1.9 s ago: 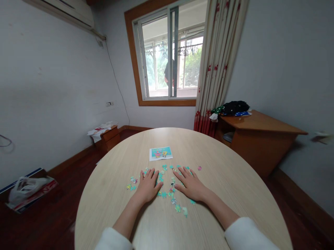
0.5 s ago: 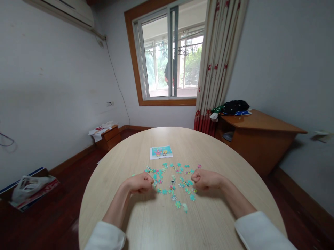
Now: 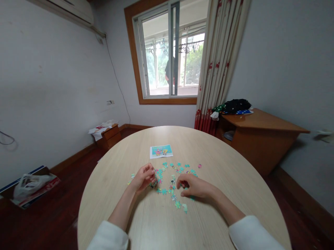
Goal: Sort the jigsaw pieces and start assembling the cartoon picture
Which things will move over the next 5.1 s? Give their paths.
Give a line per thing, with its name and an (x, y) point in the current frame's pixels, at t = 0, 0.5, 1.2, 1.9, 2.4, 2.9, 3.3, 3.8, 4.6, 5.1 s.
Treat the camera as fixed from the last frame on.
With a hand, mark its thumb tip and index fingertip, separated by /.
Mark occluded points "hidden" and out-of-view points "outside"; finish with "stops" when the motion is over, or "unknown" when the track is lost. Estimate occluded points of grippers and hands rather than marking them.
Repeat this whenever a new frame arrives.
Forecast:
left hand: (155, 171)/(150, 172) (178, 187)/(179, 179) (177, 196)/(175, 179) (175, 192)/(175, 180) (165, 180)/(165, 174) (129, 175)/(128, 178) (137, 171)/(134, 176) (141, 172)/(137, 175) (140, 175)/(148, 173) (139, 176)/(146, 170)
right hand: (182, 194)/(179, 189) (188, 169)/(185, 169) (180, 175)/(178, 166) (183, 175)/(180, 168) (181, 178)/(178, 171) (182, 178)/(178, 171) (182, 178)/(178, 171) (186, 172)/(180, 170) (187, 181)/(178, 185) (186, 178)/(176, 176)

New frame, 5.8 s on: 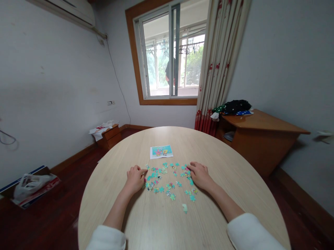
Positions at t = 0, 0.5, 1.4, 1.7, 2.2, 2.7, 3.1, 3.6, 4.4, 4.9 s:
left hand: (142, 175)/(147, 171) (144, 176)/(148, 179) (146, 177)/(151, 180) (146, 177)/(150, 179) (144, 175)/(148, 177) (136, 170)/(139, 171) (136, 170)/(139, 171) (135, 170)/(139, 171) (134, 171)/(137, 171) (157, 175)/(151, 168)
right hand: (192, 171)/(186, 168) (194, 169)/(188, 170) (187, 179)/(178, 181) (183, 180)/(175, 177) (178, 185)/(171, 184) (176, 187)/(171, 183) (176, 187)/(170, 171) (181, 194)/(176, 167) (188, 185)/(186, 162) (177, 177)/(181, 166)

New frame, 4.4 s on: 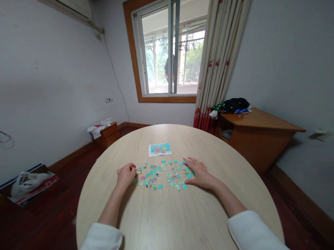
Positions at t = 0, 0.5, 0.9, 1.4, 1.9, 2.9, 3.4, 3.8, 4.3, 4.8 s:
left hand: (132, 168)/(136, 169) (155, 172)/(150, 165) (162, 173)/(158, 164) (157, 174)/(157, 165) (160, 177)/(161, 169) (149, 170)/(145, 163) (157, 170)/(151, 162) (162, 172)/(157, 164) (165, 173)/(160, 164) (157, 171)/(153, 162)
right hand: (187, 182)/(185, 160) (175, 174)/(180, 163) (173, 171)/(176, 161) (170, 177)/(169, 166) (164, 181)/(161, 171) (170, 175)/(171, 165) (171, 171)/(175, 161) (169, 173)/(173, 163) (166, 177)/(167, 166) (173, 172)/(175, 160)

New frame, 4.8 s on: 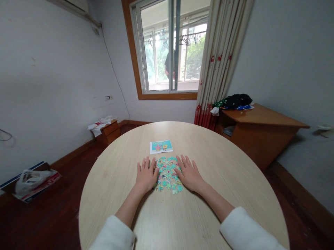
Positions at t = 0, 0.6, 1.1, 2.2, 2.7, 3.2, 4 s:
left hand: (159, 168)/(155, 159) (170, 179)/(170, 168) (176, 186)/(176, 175) (158, 170)/(153, 163) (141, 167)/(147, 163) (137, 165)/(139, 162) (143, 167)/(144, 166)

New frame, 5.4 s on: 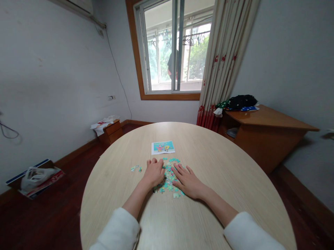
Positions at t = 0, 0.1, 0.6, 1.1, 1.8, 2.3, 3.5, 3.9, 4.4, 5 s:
left hand: (161, 169)/(163, 168) (155, 167)/(156, 167) (140, 172)/(144, 173) (145, 177)/(149, 179) (142, 176)/(144, 180) (147, 180)/(149, 184) (155, 170)/(159, 168) (138, 164)/(141, 165) (149, 172)/(152, 175) (158, 179)/(160, 186)

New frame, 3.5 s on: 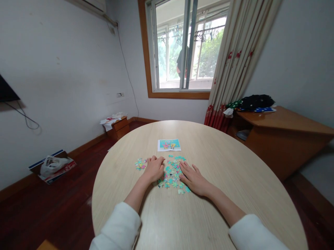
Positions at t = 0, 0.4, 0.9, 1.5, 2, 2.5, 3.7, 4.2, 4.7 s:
left hand: (161, 165)/(165, 164) (145, 159)/(148, 160) (156, 167)/(158, 170) (164, 174)/(166, 181) (149, 171)/(145, 173) (155, 172)/(150, 174) (155, 169)/(157, 174) (161, 178)/(157, 183) (139, 166)/(139, 170)

